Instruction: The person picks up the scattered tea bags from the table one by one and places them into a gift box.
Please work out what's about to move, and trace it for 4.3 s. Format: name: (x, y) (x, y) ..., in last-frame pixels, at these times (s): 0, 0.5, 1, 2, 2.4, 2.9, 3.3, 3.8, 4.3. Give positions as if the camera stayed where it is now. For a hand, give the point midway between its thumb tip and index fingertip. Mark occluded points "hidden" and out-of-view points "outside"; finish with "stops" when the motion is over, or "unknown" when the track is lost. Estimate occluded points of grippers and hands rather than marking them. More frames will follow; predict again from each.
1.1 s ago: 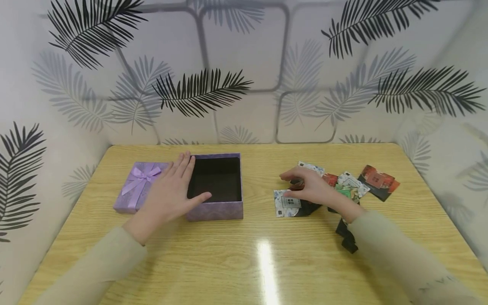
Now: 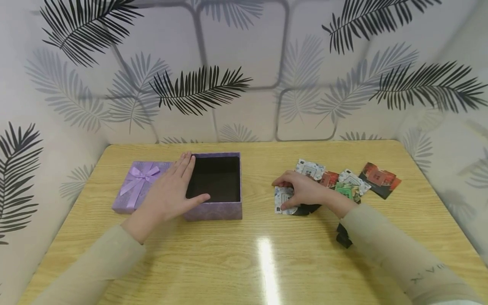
white and black tea bag: (288, 202) (287, 200) (287, 198) (270, 152) (239, 151) (216, 170) (209, 182) (211, 187) (211, 187)
right hand: (275, 193) (274, 191) (278, 177) (278, 137) (251, 134) (227, 154) (221, 167) stops

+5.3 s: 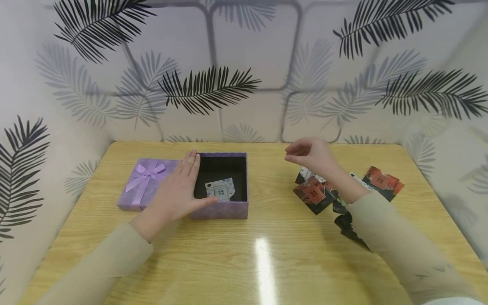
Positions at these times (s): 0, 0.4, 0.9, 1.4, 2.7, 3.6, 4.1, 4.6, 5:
red and black tea bag: (314, 194) (314, 194) (314, 194) (314, 195) (315, 190) (283, 157) (246, 152) (226, 166) (218, 178)
right hand: (284, 154) (301, 163) (308, 171) (307, 177) (309, 176) (289, 143) (257, 136) (237, 152) (228, 164)

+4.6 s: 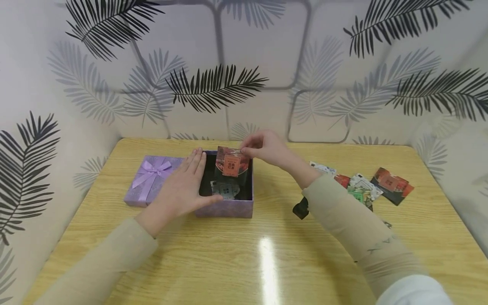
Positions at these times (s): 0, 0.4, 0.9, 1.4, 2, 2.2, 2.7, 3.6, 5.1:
red and black tea bag: (232, 165) (223, 177) (222, 185) (221, 186) (225, 188) stops
right hand: (243, 151) (234, 163) (231, 171) (231, 170) (245, 153) (259, 148) (292, 141) (320, 152) (318, 171)

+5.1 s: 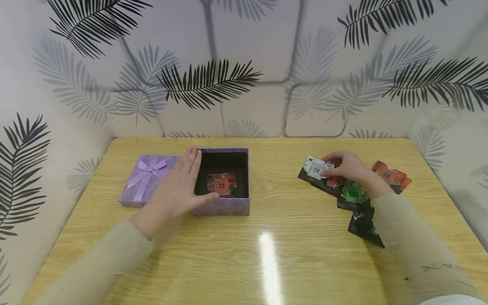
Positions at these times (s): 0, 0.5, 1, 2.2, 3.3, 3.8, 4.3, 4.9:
white and black tea bag: (316, 171) (315, 165) (296, 146) (227, 159) (217, 183) stops
right hand: (316, 166) (319, 155) (301, 134) (236, 143) (224, 168) (228, 158) (258, 145) (299, 141)

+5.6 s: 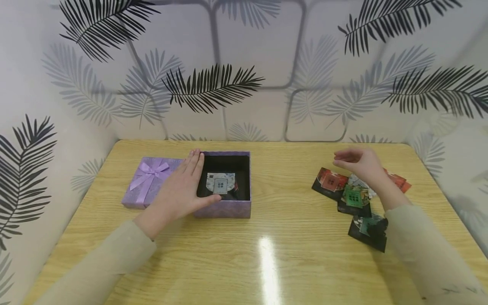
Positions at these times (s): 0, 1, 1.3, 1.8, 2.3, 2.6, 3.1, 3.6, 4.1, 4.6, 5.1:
red and black tea bag: (330, 183) (330, 183) (328, 182) (328, 180) (328, 174) (319, 163) (287, 149) (256, 145) (232, 157) (224, 171) (219, 179)
right hand: (327, 157) (328, 172) (325, 176) (326, 175) (327, 162) (318, 151) (291, 136) (261, 132) (237, 143) (230, 157) (223, 167)

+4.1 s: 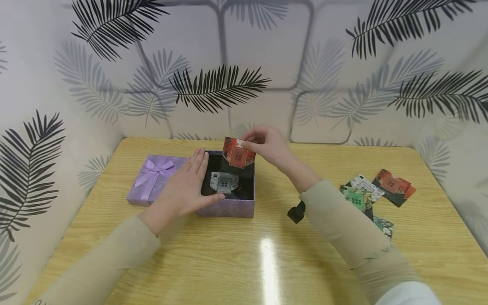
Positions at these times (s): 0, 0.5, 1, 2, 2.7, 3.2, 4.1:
red and black tea bag: (238, 158) (230, 171) (224, 179) (227, 189) stops
right hand: (242, 143) (234, 157) (228, 167) (234, 163) (281, 153) (319, 156) (354, 175)

